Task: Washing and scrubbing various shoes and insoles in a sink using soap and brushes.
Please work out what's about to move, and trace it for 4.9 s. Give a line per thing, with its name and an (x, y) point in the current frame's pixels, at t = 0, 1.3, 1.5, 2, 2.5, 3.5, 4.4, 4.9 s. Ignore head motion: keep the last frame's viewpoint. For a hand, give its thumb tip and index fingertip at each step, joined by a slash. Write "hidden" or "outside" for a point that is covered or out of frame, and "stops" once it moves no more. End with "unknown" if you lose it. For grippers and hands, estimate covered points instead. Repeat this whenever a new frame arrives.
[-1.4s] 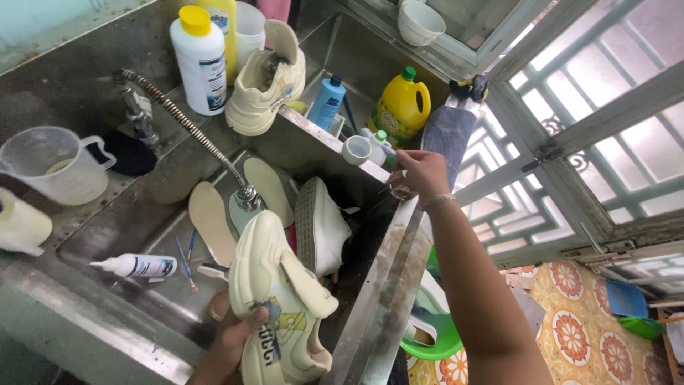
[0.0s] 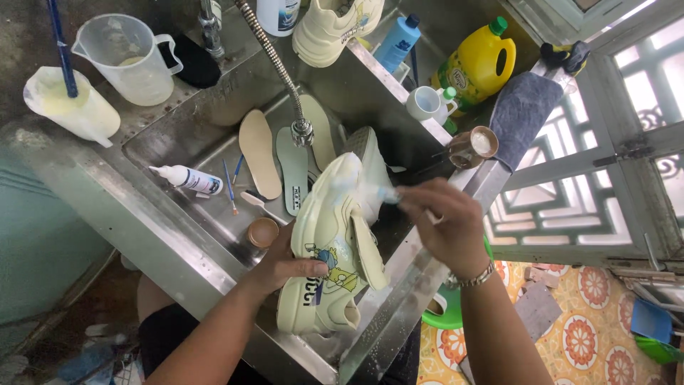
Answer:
cream Gucci sneaker with cartoon print: (329, 251) (323, 251) (321, 249) (323, 249) (321, 248) (323, 236) (103, 198) (118, 211)
blue and white toothbrush: (385, 195) (429, 118) (436, 117) (411, 173) (372, 209) (415, 173) (170, 172) (378, 17)
left hand: (321, 270)/(331, 218) (314, 265)/(330, 229) (316, 260)/(331, 230) (318, 262)/(327, 221) (316, 261)/(327, 222) (312, 246)/(315, 207) (53, 225)/(107, 196) unknown
right hand: (403, 202)/(398, 192) (440, 123)/(441, 126) (450, 120)/(448, 125) (435, 183)/(430, 175) (398, 206)/(394, 194) (402, 211)/(403, 199) (129, 234)/(167, 196) (324, 50)/(342, 37)

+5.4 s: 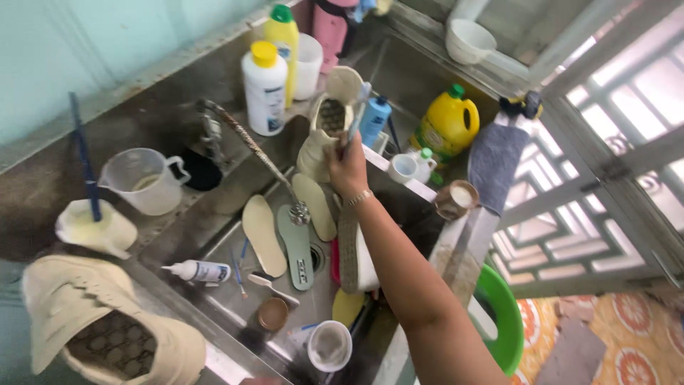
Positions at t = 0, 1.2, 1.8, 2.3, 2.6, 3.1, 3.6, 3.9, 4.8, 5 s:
cream Gucci sneaker with cartoon print: (330, 126) (330, 274) (333, 282) (339, 284) (351, 282) (370, 300) stops
blue and white toothbrush: (356, 120) (425, 174) (421, 177) (447, 178) (444, 233) (430, 261) (449, 261) (447, 258) (420, 182) (423, 186)
left hand: outside/(275, 377) (306, 324)/(314, 291) (308, 301)/(311, 267) (320, 291)/(325, 256) (327, 291)/(334, 259) (347, 341)/(344, 260) (346, 343)/(343, 261) stops
right hand: (328, 153)/(341, 141) (440, 184)/(436, 184) (430, 182)/(433, 181) (461, 195)/(461, 188) (464, 248)/(460, 239) (450, 269)/(453, 256) (460, 272)/(463, 260) (461, 264)/(463, 251) (424, 185)/(428, 187) (427, 185)/(431, 187)

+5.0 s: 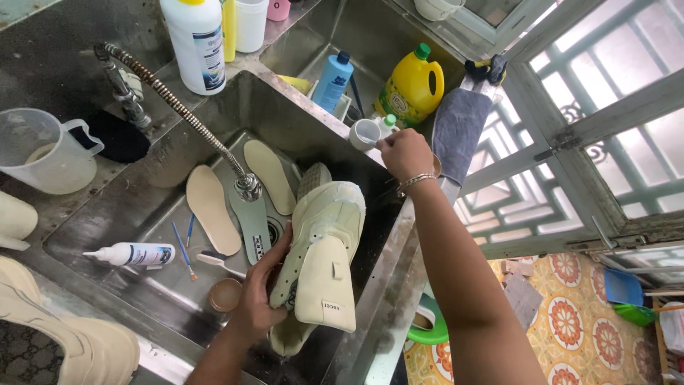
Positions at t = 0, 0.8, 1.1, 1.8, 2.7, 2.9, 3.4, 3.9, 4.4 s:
cream Gucci sneaker with cartoon print: (320, 262) (318, 256) (318, 258) (320, 258) (320, 259) (316, 259) (304, 251) (312, 252) (302, 250)
blue and white toothbrush: (376, 142) (384, 198) (383, 196) (391, 197) (384, 207) (383, 206) (406, 159) (377, 129) (384, 130)
left hand: (292, 304)/(288, 228) (285, 306)/(285, 223) (285, 306)/(285, 223) (299, 305)/(287, 223) (294, 300)/(288, 222) (286, 305)/(287, 224) (270, 304)/(279, 227) (291, 297)/(279, 225) (278, 304)/(283, 240)
right hand: (380, 142)/(384, 143) (402, 202)/(401, 188) (401, 203)/(399, 189) (402, 207)/(400, 197) (397, 215)/(395, 206) (399, 210)/(399, 199) (406, 178)/(406, 171) (387, 131)/(393, 134) (393, 133)/(401, 133)

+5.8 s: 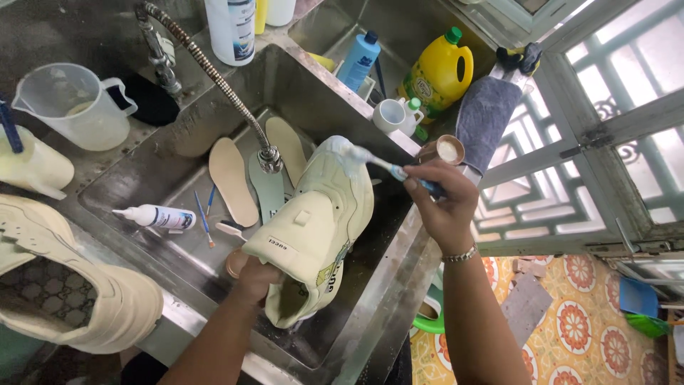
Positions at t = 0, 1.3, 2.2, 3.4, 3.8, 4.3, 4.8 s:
cream Gucci sneaker with cartoon print: (315, 230) (306, 207) (304, 215) (304, 212) (303, 211) (300, 212) (293, 209)
blue and white toothbrush: (395, 171) (383, 183) (334, 285) (353, 270) (381, 271) (345, 300) (350, 292)
left hand: (289, 272)/(295, 239) (269, 251)/(282, 228) (279, 231)/(295, 215) (286, 226)/(301, 214) (292, 208)/(315, 200) (284, 204)/(315, 199) (279, 206)/(312, 201)
right hand: (404, 185)/(405, 175) (392, 201)/(394, 191) (348, 289)/(350, 275) (367, 281)/(367, 273) (398, 282)/(395, 275) (367, 298)/(370, 287) (361, 296)/(361, 284)

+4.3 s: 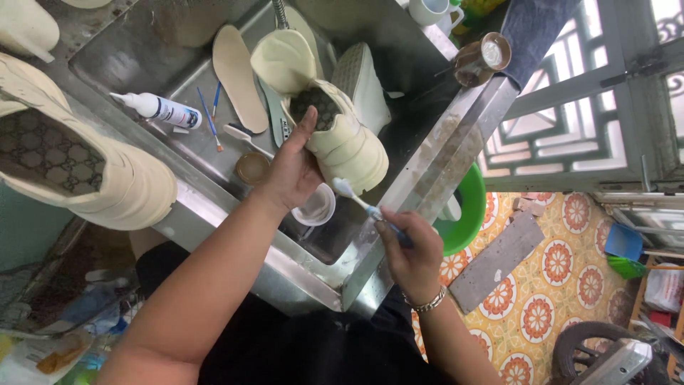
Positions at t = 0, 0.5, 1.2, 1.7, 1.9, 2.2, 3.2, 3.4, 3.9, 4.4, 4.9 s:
cream Gucci sneaker with cartoon print: (326, 118) (317, 116) (350, 166) (513, 59) (493, 50) (510, 60) (553, 35) stops
blue and white toothbrush: (372, 212) (376, 207) (256, 103) stops
white sneaker with patterned sole: (361, 86) (361, 86) (361, 86) (361, 86) (361, 86) (361, 86) (331, 103) (331, 92) (327, 93) (312, 97) (302, 101)
left hand: (307, 108)/(340, 110) (301, 112)/(335, 114) (341, 198)/(316, 140) unknown
right hand: (388, 218)/(392, 208) (380, 217)/(382, 205) (370, 205)/(364, 177) (525, 87)/(499, 83) (508, 65)/(486, 68) (528, 80)/(507, 80) (322, 114)/(367, 94) (321, 109)/(362, 84) (315, 106)/(356, 84) (301, 110)/(341, 85) (291, 108)/(328, 88)

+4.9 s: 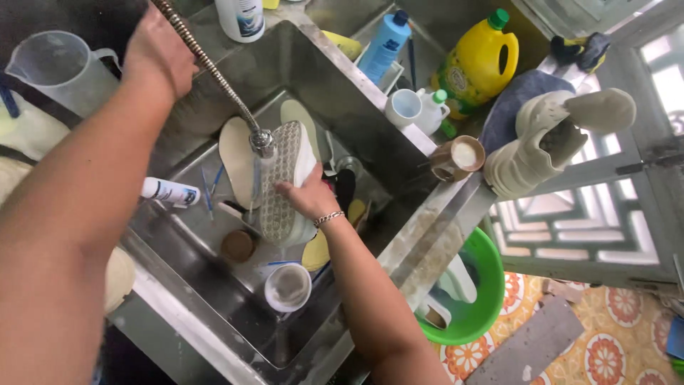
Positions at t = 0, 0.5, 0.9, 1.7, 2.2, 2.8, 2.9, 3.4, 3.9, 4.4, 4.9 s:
white sneaker with patterned sole: (289, 182) (264, 194) (225, 258) (257, 332) (266, 362) (262, 376) (263, 376) (260, 379) (259, 381) outside outside
pink scrub brush: (305, 220) (305, 220) (298, 203) (439, 159) (467, 163) (458, 170) (463, 170) (498, 189) (467, 173) (471, 166) (455, 172)
chrome faucet handle: (160, 32) hidden hidden (140, 13) stops
left hand: (195, 64)/(185, 38) (290, 259)/(248, 199) (233, 306)/(198, 270) outside/(201, 320) outside/(212, 322) outside/(215, 324) outside/(216, 324) outside/(217, 323) outside/(217, 319) outside/(223, 319) outside/(223, 317)
right hand: (281, 184)/(323, 161) (278, 188)/(305, 168) (305, 175)/(319, 180) (419, 155)/(442, 137) (458, 157)/(484, 136) (457, 162)/(463, 136) (463, 163)/(468, 136) (512, 162)/(500, 157) (456, 154)/(479, 139) (470, 140)/(483, 142) (463, 140)/(472, 143)

